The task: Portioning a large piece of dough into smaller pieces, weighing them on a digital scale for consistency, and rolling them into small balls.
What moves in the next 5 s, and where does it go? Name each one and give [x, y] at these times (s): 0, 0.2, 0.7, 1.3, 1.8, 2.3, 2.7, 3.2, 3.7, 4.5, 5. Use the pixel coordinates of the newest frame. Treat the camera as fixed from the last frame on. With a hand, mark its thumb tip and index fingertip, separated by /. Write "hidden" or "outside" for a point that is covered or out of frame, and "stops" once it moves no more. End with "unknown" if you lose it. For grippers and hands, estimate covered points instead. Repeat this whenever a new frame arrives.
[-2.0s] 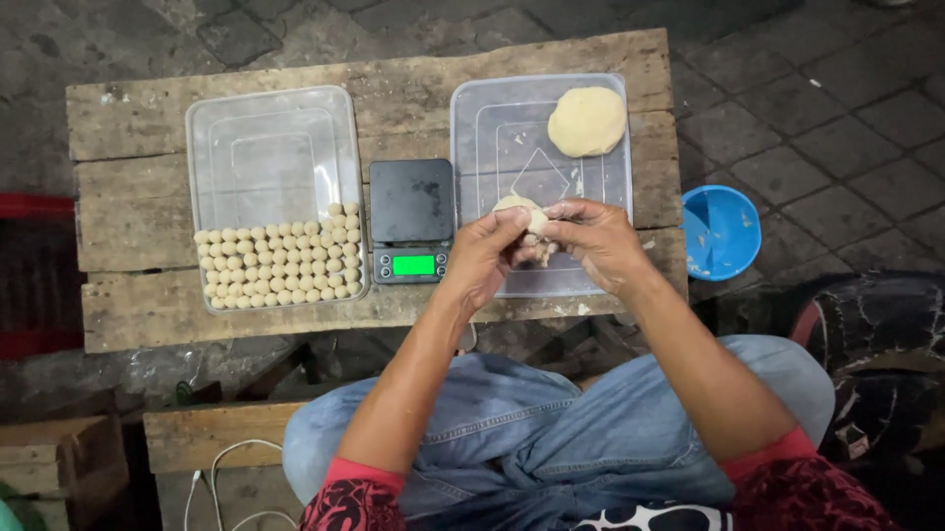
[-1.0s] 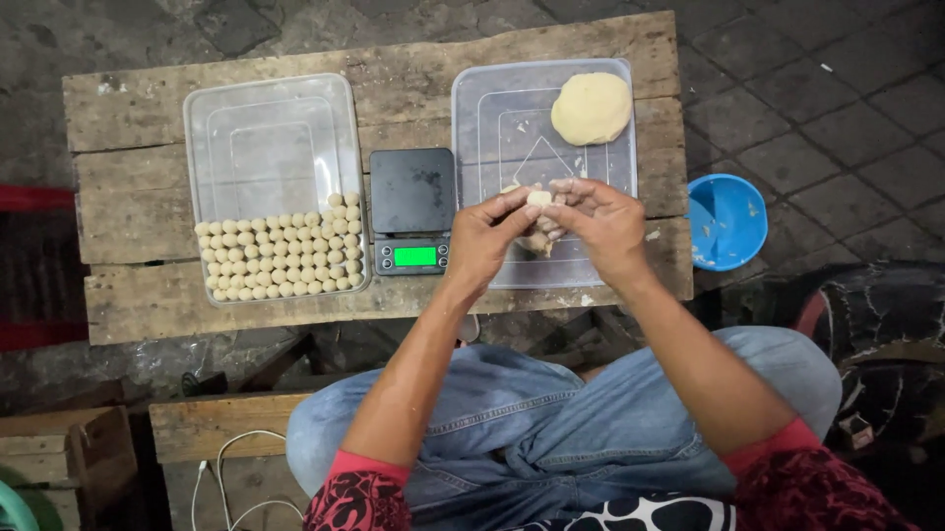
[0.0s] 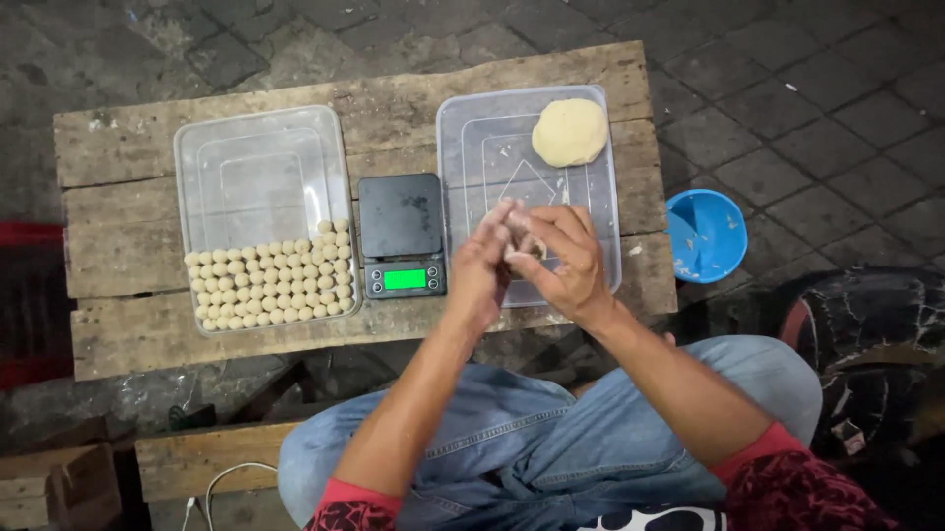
left hand: [509, 232]/[515, 210] [541, 268]/[543, 236] [507, 256]/[534, 214] [563, 288]/[563, 252] [496, 253]/[508, 205] [550, 301]/[559, 286] [528, 279]/[547, 264] [527, 253]/[538, 225] [523, 267]/[529, 248] [497, 258]/[513, 233] [287, 206]/[290, 188]
right hand: [507, 259]/[512, 220] [527, 280]/[525, 204] [505, 340]/[500, 255] [535, 286]/[539, 205] [498, 324]/[494, 239] [526, 295]/[537, 226] [522, 281]/[520, 220] [509, 325]/[498, 250] [506, 315]/[498, 246] [560, 222]/[551, 173] [552, 213]/[535, 183]

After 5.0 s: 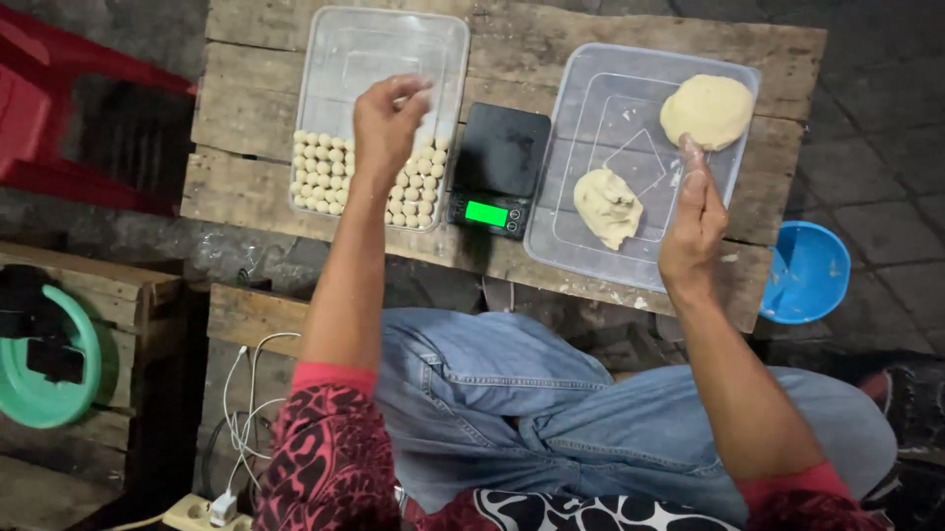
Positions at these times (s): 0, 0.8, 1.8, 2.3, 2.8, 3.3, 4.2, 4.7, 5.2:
small dough ball: hidden hidden hidden hidden hidden [623, 209] [664, 182] [622, 181] [511, 159]
left hand: [425, 103]/[433, 86] [399, 143]/[411, 129] [418, 143]/[430, 118] [596, 223]/[598, 180] [621, 228]/[626, 187] [615, 213]/[624, 186] [622, 229]/[610, 181] [627, 194]/[624, 168] [508, 166]/[505, 158]
right hand: [696, 178]/[686, 143] [677, 172]/[678, 143] [646, 185]/[658, 180] [619, 205]/[635, 188] [619, 208]/[635, 196] [626, 209]/[636, 195] [698, 194]/[686, 178] [706, 192]/[666, 159] [660, 194]/[664, 182]

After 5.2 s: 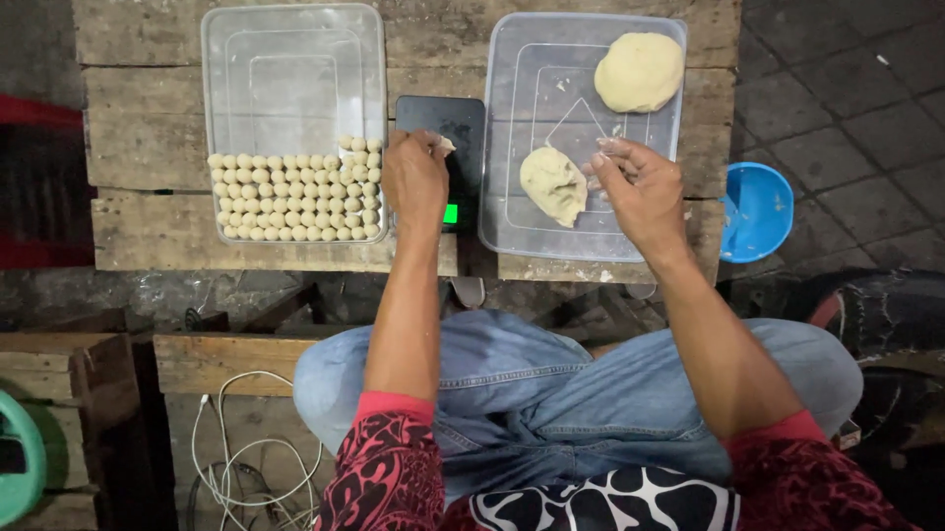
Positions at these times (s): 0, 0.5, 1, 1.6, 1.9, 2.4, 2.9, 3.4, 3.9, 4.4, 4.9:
small dough ball: [444, 145] [440, 148] [441, 146] [543, 156] [562, 166] [561, 167] [568, 169] [576, 167] [573, 176] [577, 167] [572, 177]
left hand: [442, 152]/[437, 145] [384, 96]/[379, 104] [422, 139]/[410, 123] [535, 170]/[530, 154] [558, 182]/[559, 162] [562, 180]/[557, 154] [551, 166]/[552, 163] [571, 167]/[567, 162] [558, 169]/[560, 168] [574, 168]/[567, 161] [557, 165]/[560, 168]
right hand: [598, 160]/[600, 146] [604, 162]/[605, 153] [602, 158]/[597, 153] [558, 181]/[564, 160] [570, 177]/[575, 160] [577, 172]/[582, 157] [580, 177]/[587, 158] [564, 178]/[582, 164] [580, 175]/[587, 163] [567, 182]/[580, 164] [578, 178]/[589, 164]

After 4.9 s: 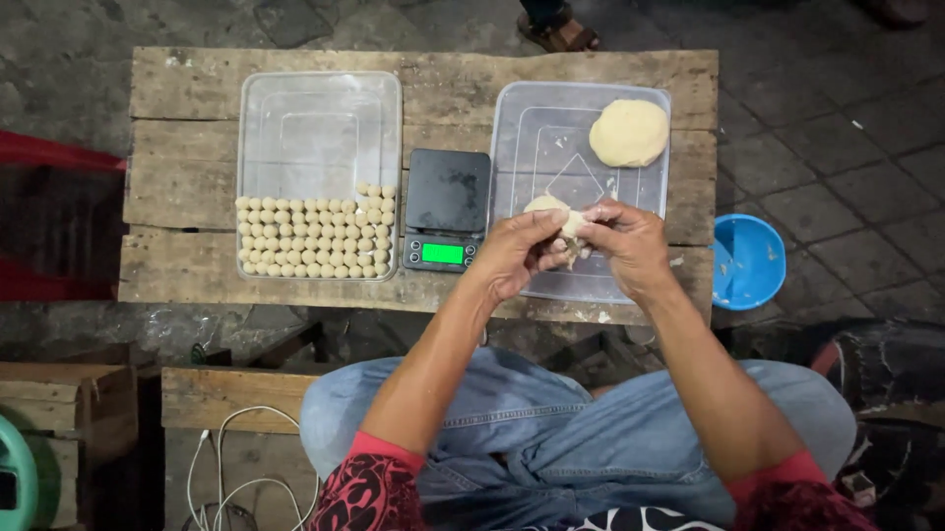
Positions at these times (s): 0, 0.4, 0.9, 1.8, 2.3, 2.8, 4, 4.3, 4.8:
left hand: [559, 214]/[562, 217] [566, 215]/[564, 211] [568, 207]/[575, 203] [580, 228]/[610, 212] [572, 270]/[590, 206] [604, 288]/[617, 274] [580, 227]/[604, 199] [583, 284]/[597, 244] [582, 247]/[606, 199]
right hand: [578, 225]/[588, 213] [563, 227]/[577, 214] [563, 229]/[575, 224] [554, 301]/[563, 232] [587, 292]/[616, 213] [588, 282]/[608, 221] [564, 293]/[572, 230] [575, 278]/[590, 205] [553, 333]/[550, 256]

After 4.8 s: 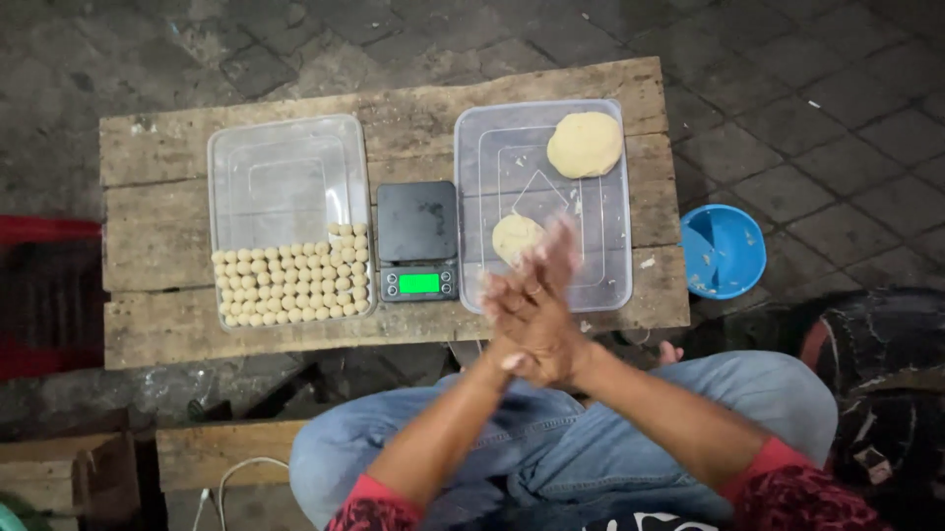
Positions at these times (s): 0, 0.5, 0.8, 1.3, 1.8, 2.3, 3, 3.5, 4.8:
small dough ball: hidden hidden hidden hidden hidden [383, 236] [270, 220] hidden hidden
left hand: [519, 266]/[542, 215] [557, 295]/[565, 259] [547, 287]/[560, 266] [546, 280]/[568, 289] [537, 276]/[538, 269] [431, 219]/[425, 204] [298, 215]/[289, 197] [288, 233]/[290, 215] [312, 238]/[319, 215]
right hand: [505, 353]/[492, 277] [541, 291]/[542, 223] [528, 293]/[533, 220] [500, 335]/[487, 265] [516, 286]/[510, 208] [522, 244]/[523, 194] [514, 244]/[516, 206] [512, 243]/[512, 210] [516, 225]/[516, 210]

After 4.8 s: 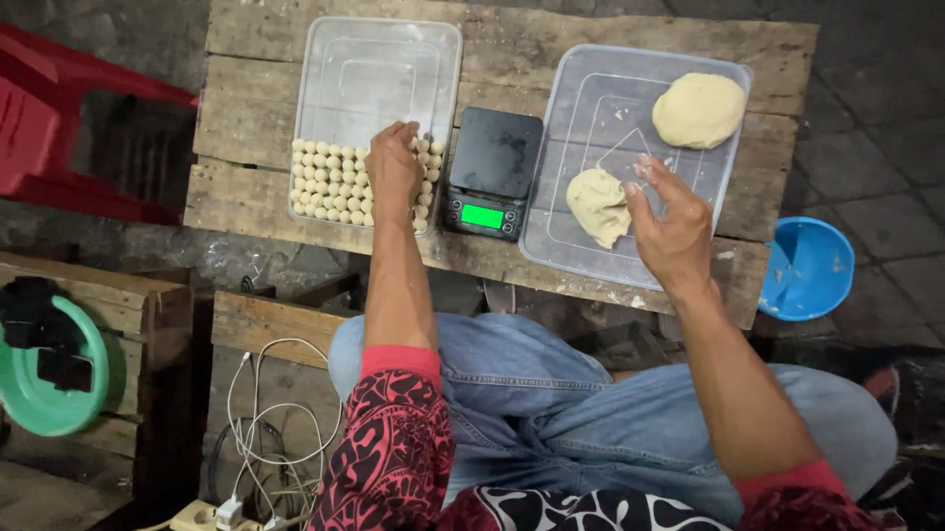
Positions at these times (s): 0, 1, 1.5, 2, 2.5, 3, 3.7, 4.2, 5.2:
small dough piece: hidden hidden [641, 199] [641, 204] [645, 174] [523, 156] [516, 156] stops
left hand: [406, 153]/[418, 131] [571, 151]/[574, 126] [630, 227]/[627, 170] [630, 208]/[637, 191] [651, 200]/[627, 141] [522, 161]/[515, 141] [642, 214]/[641, 179] [627, 211]/[639, 207] [507, 157]/[495, 138]
right hand: [630, 184]/[634, 168] [723, 189]/[709, 190] [636, 210]/[635, 190] [631, 213]/[641, 197] [697, 181]/[701, 146] [704, 173]/[688, 154] [670, 194]/[663, 193] [644, 203]/[651, 202] [649, 201]/[643, 187]

